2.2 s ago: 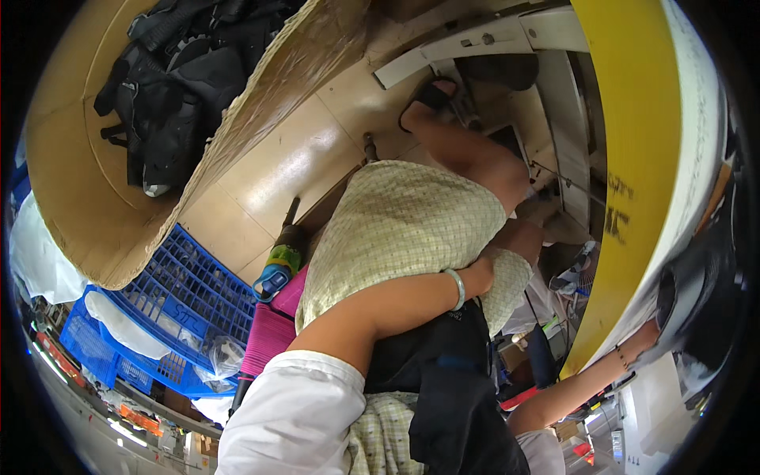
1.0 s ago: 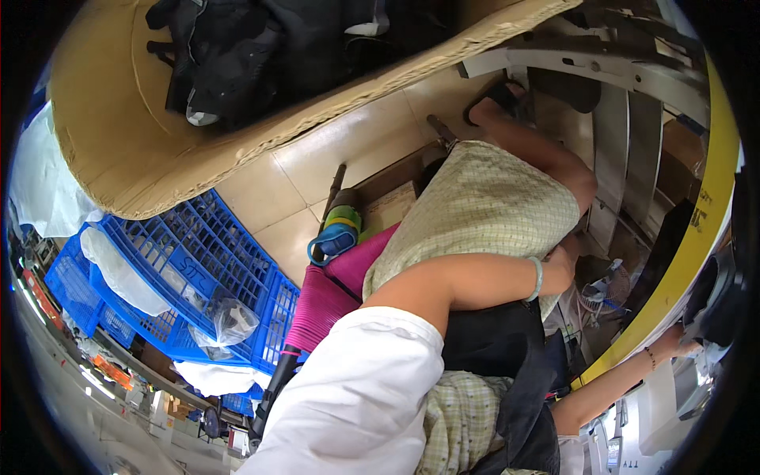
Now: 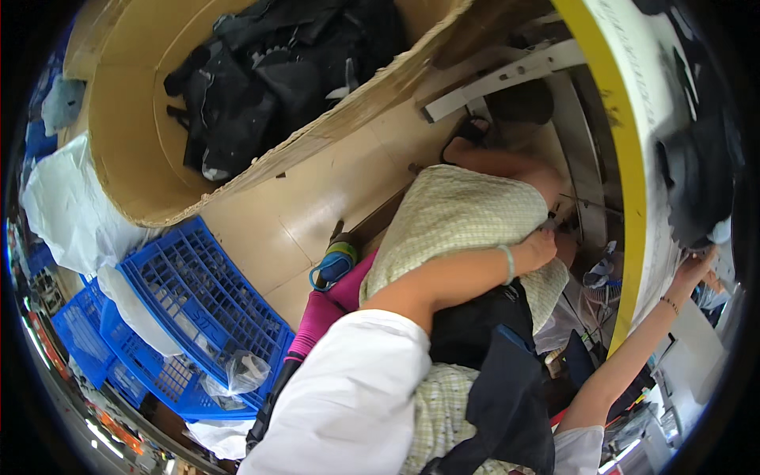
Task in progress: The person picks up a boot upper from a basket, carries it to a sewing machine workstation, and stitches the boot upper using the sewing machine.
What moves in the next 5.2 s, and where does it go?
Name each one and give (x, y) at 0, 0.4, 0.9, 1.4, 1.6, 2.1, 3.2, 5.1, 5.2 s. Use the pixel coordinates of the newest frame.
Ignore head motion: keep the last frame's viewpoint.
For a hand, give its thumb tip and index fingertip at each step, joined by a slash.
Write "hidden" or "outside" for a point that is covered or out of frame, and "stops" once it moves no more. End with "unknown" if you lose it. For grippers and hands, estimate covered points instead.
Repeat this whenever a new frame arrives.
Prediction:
left hand: (539, 254)/(544, 243) (354, 227)/(347, 223) (394, 290)/(411, 293) (439, 305)/(451, 307) (447, 305)/(458, 306) (475, 262)/(467, 261) (501, 224)/(509, 206) (628, 333)/(622, 316) (698, 317)/(691, 303)
right hand: (706, 245)/(712, 241) (701, 246)/(701, 237) (690, 277)/(689, 268) (681, 279)/(681, 270) (676, 279)/(678, 267) (680, 280)/(682, 265) (697, 243)/(695, 236) (690, 235)/(695, 226) (689, 235)/(697, 225)

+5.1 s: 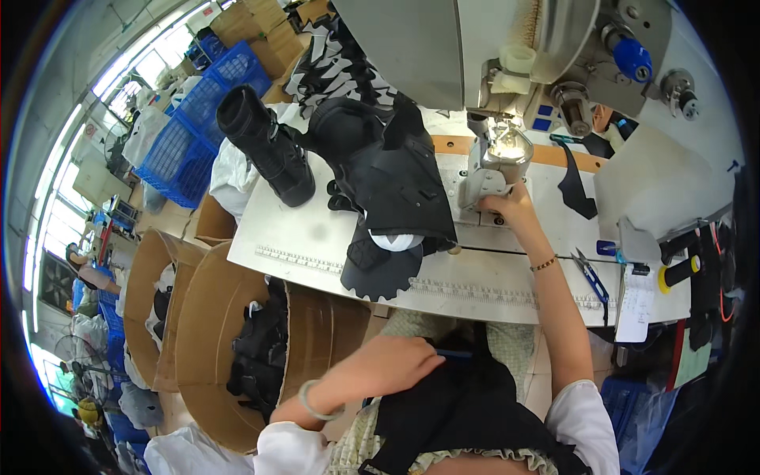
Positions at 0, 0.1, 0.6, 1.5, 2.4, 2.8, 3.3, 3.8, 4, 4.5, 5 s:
black boot upper: (387, 184) (387, 184) (387, 184) (387, 184) (348, 263) (359, 310) (402, 288) (452, 294) (456, 292) (462, 281) (450, 277)
blue thread snips: (591, 277) (591, 277) (591, 277) (591, 277) (591, 277) (591, 277) (591, 277) (591, 277) (591, 277) (586, 268) (535, 287)
left hand: (437, 359)/(430, 353) (404, 314)/(392, 318) (366, 197)/(356, 205) (333, 179)/(332, 193) (370, 233)/(365, 223) (403, 282)/(404, 265) (429, 260)/(421, 247) (458, 304)/(456, 297) (467, 311)/(466, 303) (475, 279)/(470, 282) (472, 278)/(470, 277)
right hand: (484, 201)/(491, 177) (483, 202)/(490, 175) (481, 204)/(484, 176) (500, 213)/(514, 191) (402, 215)/(396, 186) (436, 304)/(425, 272) (477, 286)/(473, 270) (522, 324)/(520, 305) (524, 323)/(521, 309) (592, 283)/(599, 273) (554, 288)/(550, 279)

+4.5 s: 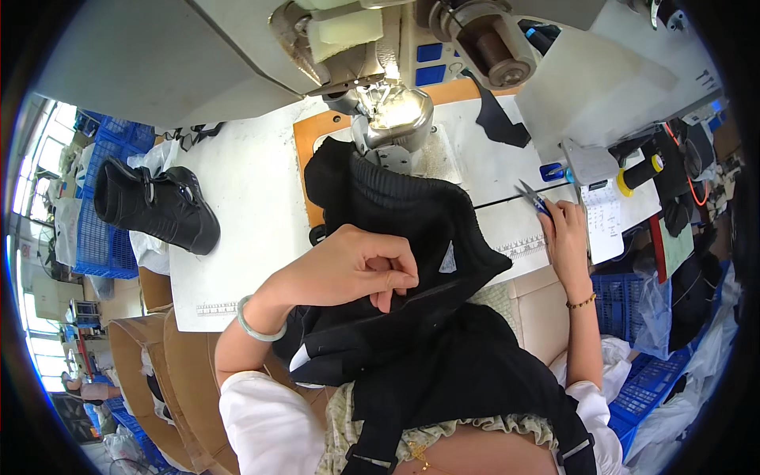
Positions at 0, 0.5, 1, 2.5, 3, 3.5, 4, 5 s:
black boot upper: (398, 285) (382, 287) (381, 288) (366, 304) (294, 277) (227, 192) (292, 169) (319, 161)
blue thread snips: (537, 202) (485, 275) (453, 275) (547, 224) stops
left hand: (410, 282)/(407, 285) (407, 283)/(404, 281) (406, 280)/(403, 278) (373, 329)/(369, 288) (234, 335)/(234, 334) (314, 287)/(321, 255) (293, 192)/(289, 181) (305, 167)/(306, 155)
right hand: (548, 216)/(552, 203) (509, 275)/(501, 259) (461, 271)/(476, 275) (427, 295)/(429, 276) (351, 222)/(346, 213) (302, 191)/(298, 183) (375, 173)/(373, 162) (392, 157)/(417, 138)

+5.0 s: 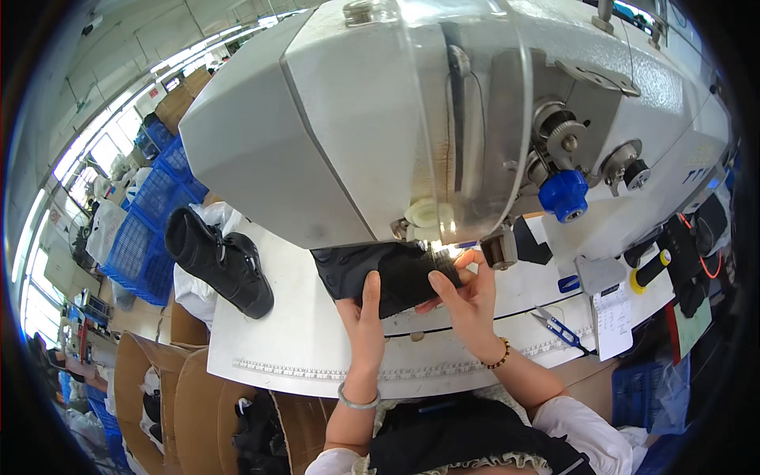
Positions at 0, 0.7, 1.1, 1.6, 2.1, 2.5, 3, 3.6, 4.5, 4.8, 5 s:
black boot upper: (380, 271) (384, 273) (381, 271) (380, 268) (369, 265) (368, 263) (368, 263) (363, 270) (354, 269) (349, 267) (348, 267)
left hand: (370, 274)/(370, 264) (370, 272)/(371, 261) (370, 269)/(373, 260) (368, 276)/(365, 271) (409, 286)/(409, 267) (408, 281)/(411, 272) (406, 285)/(416, 272) (409, 282)/(419, 282) (410, 269)/(419, 265) (415, 266)/(418, 259) (408, 270)/(416, 258)
right hand: (437, 277)/(456, 263) (436, 280)/(455, 258) (439, 273)/(458, 262) (473, 285)/(478, 271) (451, 285)/(448, 275) (448, 283)/(446, 274) (444, 283)/(444, 271) (451, 287)/(453, 282) (451, 275)/(451, 266) (465, 276)/(456, 264) (470, 277)/(462, 265)

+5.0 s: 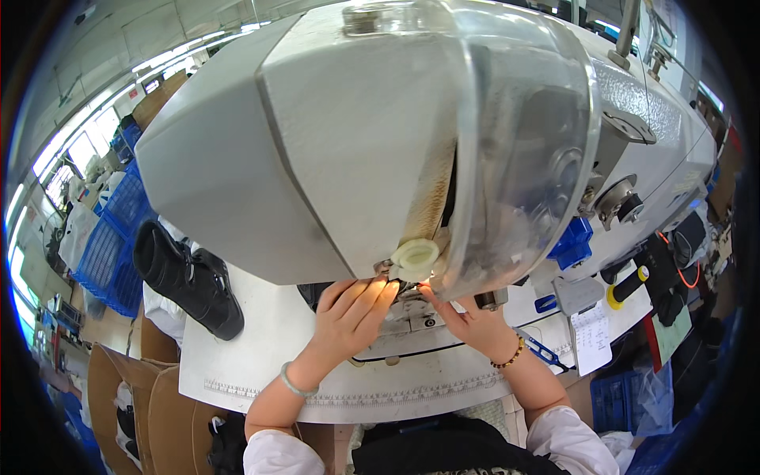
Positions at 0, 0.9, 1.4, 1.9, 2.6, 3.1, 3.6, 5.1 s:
black boot upper: (321, 293) (315, 290) (296, 304) (313, 317) (313, 317) (323, 331) (319, 324) (323, 345)
left hand: (384, 297)/(393, 286) (371, 303)/(382, 288) (384, 311)/(389, 288) (380, 310)/(366, 264) (389, 311)/(351, 277) (398, 311)/(371, 283) (378, 334)/(356, 276) (400, 353)/(408, 305)
right hand: (448, 303)/(440, 291) (449, 299)/(443, 278) (437, 300)/(436, 285) (385, 319)/(388, 311) (378, 317)/(383, 324) (386, 319)/(384, 313) (392, 344)/(395, 329) (404, 334)/(398, 321)

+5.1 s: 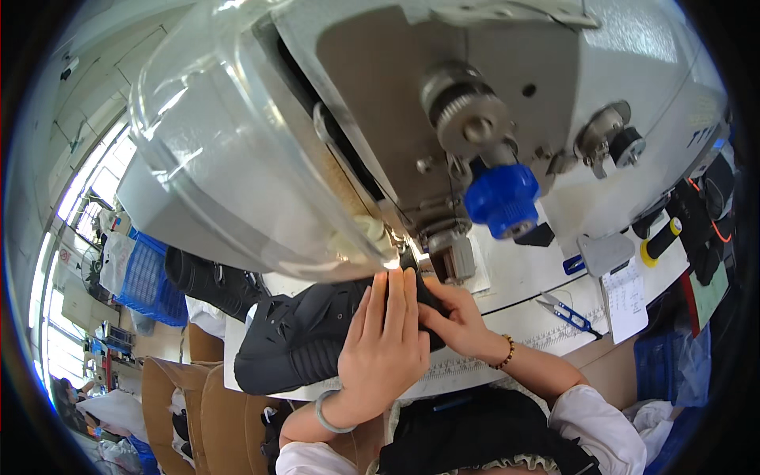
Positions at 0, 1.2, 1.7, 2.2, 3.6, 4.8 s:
black boot upper: (332, 327) (325, 319) (320, 317) (324, 319) (333, 323) (337, 320)
left hand: (409, 329)/(410, 280) (399, 305)/(397, 280) (393, 300)/(390, 271) (393, 334)/(402, 307) (395, 349)/(391, 325) unknown
right hand: (414, 309)/(409, 296) (411, 306)/(406, 296) (411, 306)/(405, 294) (436, 321)/(431, 301) (421, 328)/(404, 312) (423, 321)/(407, 301)

